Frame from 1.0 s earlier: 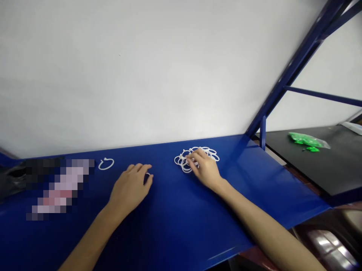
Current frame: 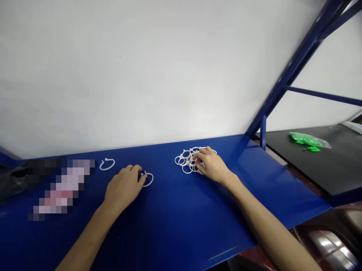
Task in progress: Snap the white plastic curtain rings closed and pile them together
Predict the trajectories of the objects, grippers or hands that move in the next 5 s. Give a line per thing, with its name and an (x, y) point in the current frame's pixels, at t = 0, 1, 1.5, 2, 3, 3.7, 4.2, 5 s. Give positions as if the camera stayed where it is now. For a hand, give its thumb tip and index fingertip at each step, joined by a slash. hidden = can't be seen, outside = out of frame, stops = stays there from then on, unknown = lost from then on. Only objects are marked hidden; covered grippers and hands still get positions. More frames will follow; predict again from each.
white plastic curtain ring: (147, 179) (170, 182) (172, 183) (191, 175) hidden hidden hidden (188, 181)
white plastic curtain ring: (107, 164) (107, 164) (107, 164) (108, 162) (172, 171) (172, 178) (174, 179) (192, 169)
left hand: (144, 173)/(141, 172) (168, 178)/(166, 175) (171, 179)/(172, 182) (120, 164)/(114, 162) (169, 180)/(171, 182) (167, 176)/(169, 177) (169, 181)/(172, 180) (158, 175)/(155, 166)
right hand: (198, 161)/(194, 161) (174, 182)/(173, 182) (177, 182)/(173, 184) (191, 166)/(188, 166) (177, 176)/(177, 177) (179, 180)/(172, 176) (177, 180)/(174, 181) (184, 167)/(183, 161)

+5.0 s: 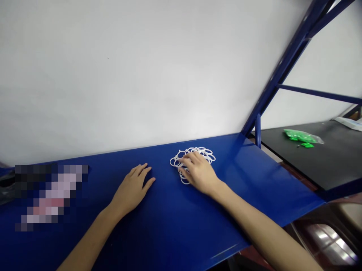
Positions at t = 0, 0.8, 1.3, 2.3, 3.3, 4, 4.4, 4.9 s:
white plastic curtain ring: (184, 171) (181, 178) stops
right hand: (179, 168)/(178, 162) (162, 216)/(160, 193) (162, 211)/(160, 192) (183, 170)/(189, 149) (184, 164)/(191, 152) (181, 164)/(182, 156) (184, 153)/(181, 153) (179, 154)/(180, 153)

